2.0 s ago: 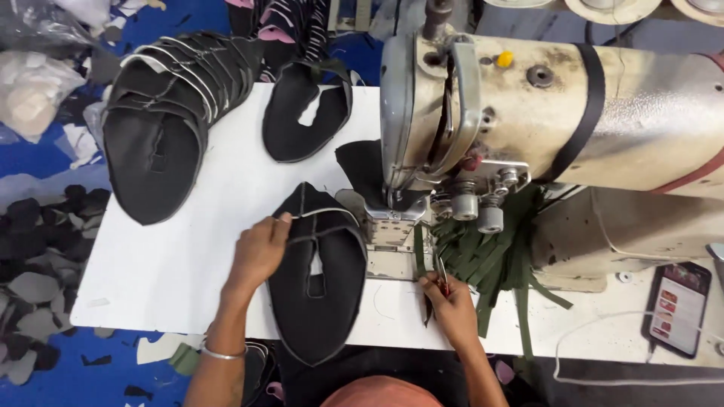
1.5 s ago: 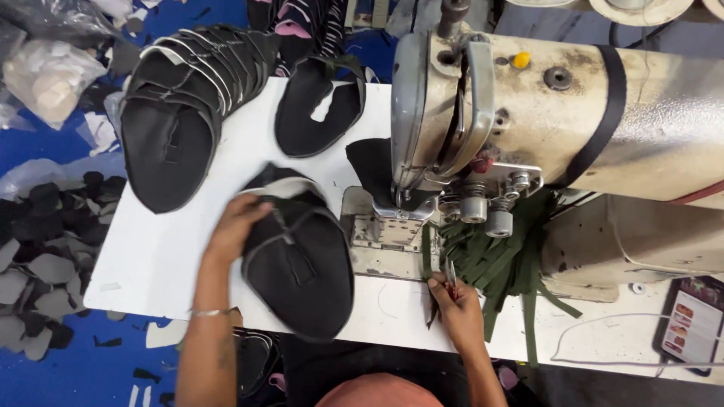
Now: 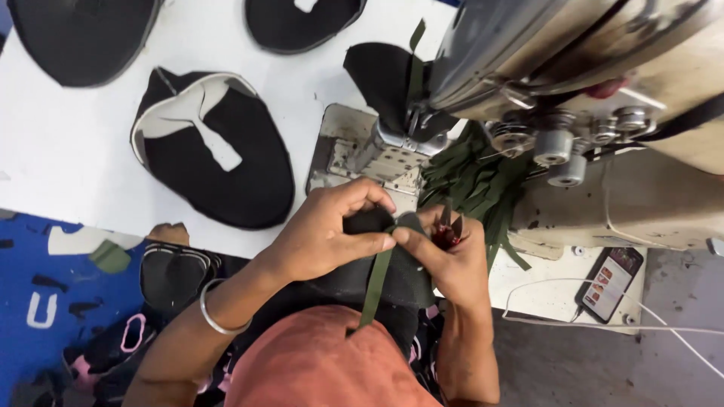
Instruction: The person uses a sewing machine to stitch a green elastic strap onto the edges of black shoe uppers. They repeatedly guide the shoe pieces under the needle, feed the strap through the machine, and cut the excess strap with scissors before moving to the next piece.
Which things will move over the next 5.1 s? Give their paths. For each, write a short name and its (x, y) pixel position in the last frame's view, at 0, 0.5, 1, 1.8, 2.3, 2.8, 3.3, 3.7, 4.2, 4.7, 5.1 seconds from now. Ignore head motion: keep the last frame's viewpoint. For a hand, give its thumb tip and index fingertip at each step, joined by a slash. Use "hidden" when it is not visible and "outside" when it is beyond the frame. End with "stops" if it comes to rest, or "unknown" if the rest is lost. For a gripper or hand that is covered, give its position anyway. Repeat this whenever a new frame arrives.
black shoe upper: (379, 269) (369, 256) (362, 202) (367, 181) (378, 185) (379, 168) (381, 178) (377, 183) (379, 183) (445, 166) (442, 163)
red-handled thread snips: (447, 228) (444, 224) (457, 163) (641, 265) (432, 216) (435, 216) (445, 181) (453, 243) (439, 186) (503, 145) (470, 170)
green elastic strap: (377, 280) (374, 259) (381, 199) (388, 171) (407, 148) (404, 157) (410, 180) (397, 159) (387, 183) (440, 139) (438, 126)
left hand: (390, 248)/(393, 213) (378, 223)/(378, 206) (393, 152)/(392, 139) (399, 138)/(390, 128) (374, 194)/(406, 171) (388, 201)/(397, 186) (392, 184)/(404, 164) (388, 189)/(397, 174) (381, 171)/(388, 151) (415, 147)/(412, 123) (409, 133)/(405, 110)
right hand: (402, 236)/(408, 234) (399, 222)/(408, 231) (409, 160)/(424, 167) (657, 236)/(718, 250) (417, 208)/(435, 161) (432, 216)/(428, 158) (446, 184)/(431, 126) (430, 217)/(453, 186) (402, 160)/(431, 145) (464, 147)/(479, 130) (465, 134)/(470, 113)

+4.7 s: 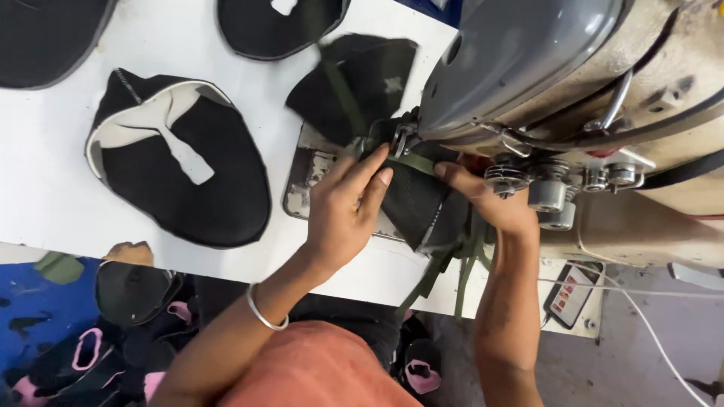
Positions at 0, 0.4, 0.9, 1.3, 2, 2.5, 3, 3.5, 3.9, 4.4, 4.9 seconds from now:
black shoe upper with green strap: (351, 85) (351, 85) (321, 101) (259, 51) (279, 18) (332, 11) stops
black shoe upper: (424, 201) (421, 198) (411, 199) (411, 199) (411, 199) (387, 122) (376, 116) (361, 104) (369, 98) stops
black shoe upper with white lining: (181, 158) (181, 158) (181, 158) (181, 158) (181, 158) (181, 158) (181, 158) (181, 158) (181, 158) (224, 188) (261, 211)
red-handled thread snips: (481, 167) (448, 197) (398, 243) (361, 178) (442, 282) (446, 185) (448, 169) (645, 308) (607, 320) hidden hidden
green elastic strap: (419, 165) (417, 152) (434, 158) (434, 158) (434, 158) (416, 139) (397, 119) (379, 124) (403, 108) stops
left hand: (392, 175)/(390, 150) (386, 161)/(382, 136) (327, 81)/(301, 48) (321, 104)/(304, 92) (354, 61)/outside (378, 166)/(384, 136) (371, 174)/(371, 134) (369, 167)/(369, 126) (308, 170)/(302, 133) (209, 150)/(191, 125) (281, 139)/(235, 108)
right hand: (441, 168)/(457, 152) (443, 155)/(447, 134) (436, 233)/(376, 255) (381, 141)/(355, 164) (396, 241)/(433, 231) (426, 168)/(439, 153) (420, 156)/(427, 149) (664, 261)/(701, 262) (610, 290)/(622, 275) (494, 173)/(500, 165) (508, 138)/(524, 133)

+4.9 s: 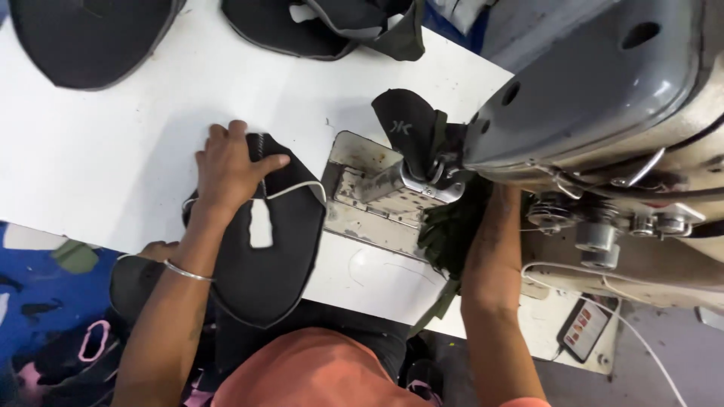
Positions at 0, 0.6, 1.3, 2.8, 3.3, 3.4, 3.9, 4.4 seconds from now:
black shoe upper with white lining: (260, 232) (328, 279) (324, 320) (347, 315) (354, 257) (357, 257) (361, 254) (358, 251)
red-handled thread snips: hidden (584, 275) (423, 291) (433, 259) (445, 207) (448, 204) (630, 322) (410, 269)
green elastic strap: hidden hidden (367, 316) (360, 306) (368, 256) (369, 257) (380, 245) (395, 207)
left hand: (282, 160)/(236, 129) (343, 242)/(339, 227) (358, 279)/(376, 242) (369, 263)/(370, 250) (385, 202)/(383, 188) (385, 200)/(382, 187) (390, 196)/(383, 184) (369, 265)/(395, 250)
right hand: (508, 159)/(524, 155) (548, 244)/(557, 243) (385, 295)/(389, 292) (390, 252)/(400, 257) (398, 198)/(423, 201) (400, 195)/(427, 200) (632, 286)/(682, 299) (389, 262)/(414, 216)

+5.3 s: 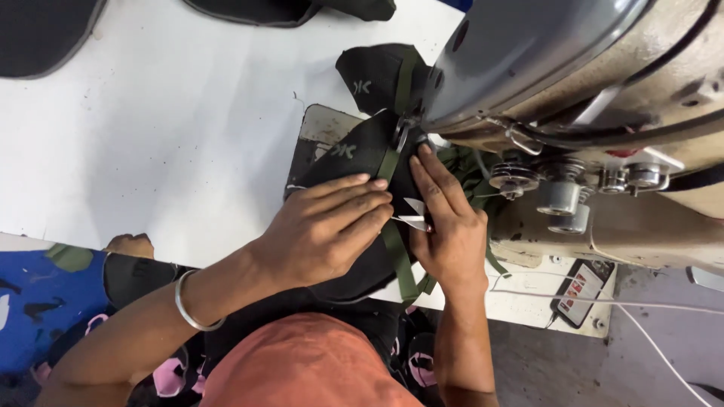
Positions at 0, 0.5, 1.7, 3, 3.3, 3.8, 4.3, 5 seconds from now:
black shoe upper: (382, 77) (382, 77) (382, 77) (233, 12) (286, 21) outside stops
black shoe upper with white lining: (362, 203) (361, 203) (433, 201) (428, 188) (428, 188) (423, 155) (370, 76) (360, 83)
red-handled thread snips: (416, 216) (420, 204) (488, 157) (355, 173) (354, 164) (485, 214) (457, 159) (670, 314)
green elastic strap: (405, 81) (405, 81) (405, 81) (312, 108) (325, 86) (309, 95) stops
green elastic strap: (393, 220) (394, 223) (421, 155) (440, 134) (440, 134) (418, 99) (398, 68) (396, 81)
left hand: (375, 220)/(386, 206) (375, 217)/(386, 202) (399, 173)/(398, 142) (298, 85)/(276, 63) (305, 51)/(279, 2) (383, 135)/(399, 118) (382, 158)/(380, 119) (376, 149)/(380, 102)
right hand: (417, 216)/(417, 157) (424, 210)/(418, 147) (455, 163)/(462, 156) (378, 136)/(343, 164) (380, 149)/(350, 173) (465, 210)/(476, 177) (422, 149)/(438, 131) (665, 254)/(721, 267)

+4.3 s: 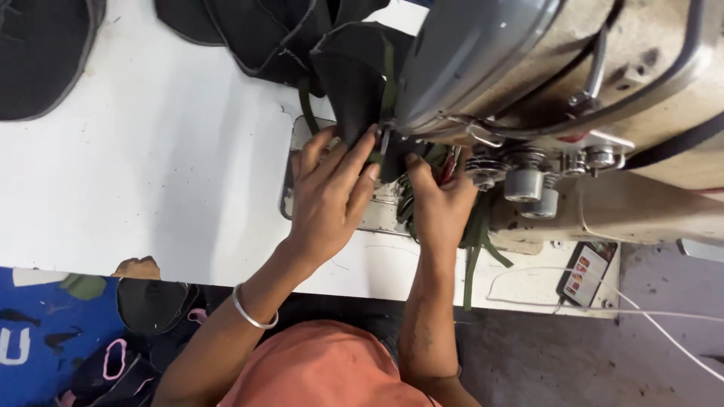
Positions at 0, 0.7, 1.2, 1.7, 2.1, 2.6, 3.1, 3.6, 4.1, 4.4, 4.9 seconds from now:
black shoe upper with white lining: (362, 90) (353, 97) (370, 105) stops
black shoe upper: hidden hidden hidden hidden hidden hidden hidden (199, 248) (232, 241) (255, 278) (297, 298)
stack of black shoe uppers: (43, 52) (43, 52) (43, 52) (43, 52) (71, 0) (135, 29) (87, 33) (71, 138) stops
red-handled thread snips: (450, 165) (671, 308) (591, 304) (425, 241) (414, 260) (408, 241) (469, 194) (490, 234) (494, 237) (497, 240) (488, 325)
green elastic strap: (389, 81) (387, 93) (395, 105) (401, 115) stops
left hand: (376, 168)/(372, 131) (370, 159)/(371, 115) (258, 94)/(225, 75) outside outside outside (127, 174)/(48, 137) (284, 256)/(238, 232) (203, 168)/(158, 150) (222, 211)/(192, 171) (309, 267)/(311, 243)
right hand: (416, 157)/(431, 139) (661, 248)/(718, 259) (573, 278)/(573, 270) (426, 246)/(430, 229) (421, 264)/(419, 248) (408, 242)/(408, 232) (467, 194)/(473, 201) (475, 240)/(487, 236) (494, 194)/(501, 197) (463, 228)/(466, 232) (445, 309)/(452, 303)

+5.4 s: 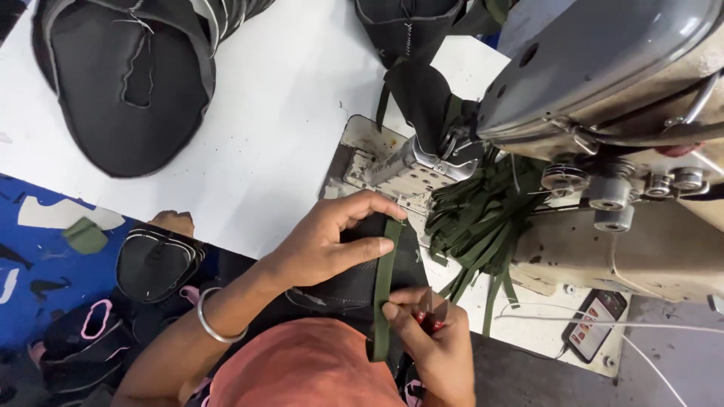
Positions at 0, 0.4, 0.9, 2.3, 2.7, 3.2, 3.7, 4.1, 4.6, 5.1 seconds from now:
black shoe upper: (362, 271) (370, 277) (376, 278) (402, 207) (405, 205) (408, 201) (408, 191) (407, 191) (415, 183) (410, 204)
red-handled thread snips: (430, 319) (445, 252) (452, 254) (493, 165) (678, 319) (455, 245) (460, 225) (456, 218) (464, 210) (484, 235)
green elastic strap: (385, 285) (385, 291) (385, 279) (418, 201) (427, 195) (449, 170) (436, 185) (434, 196) (437, 193) (441, 203)
left hand: (389, 247)/(402, 217) (395, 264)/(408, 224) (398, 243)/(397, 226) (434, 152)/(434, 138) (441, 157)/(437, 142) (414, 205)/(455, 189) (426, 205)/(434, 194) (425, 196)/(434, 182) (420, 203)/(433, 191) (422, 203)/(433, 186)
right hand: (395, 310)/(395, 304) (405, 260)/(409, 249) (407, 250)/(415, 249) (443, 158)/(473, 158) (673, 262)/outside (428, 233)/(477, 187) (451, 219)/(458, 167) (460, 222)/(459, 157) (458, 215)/(467, 151) (456, 224)/(486, 181)

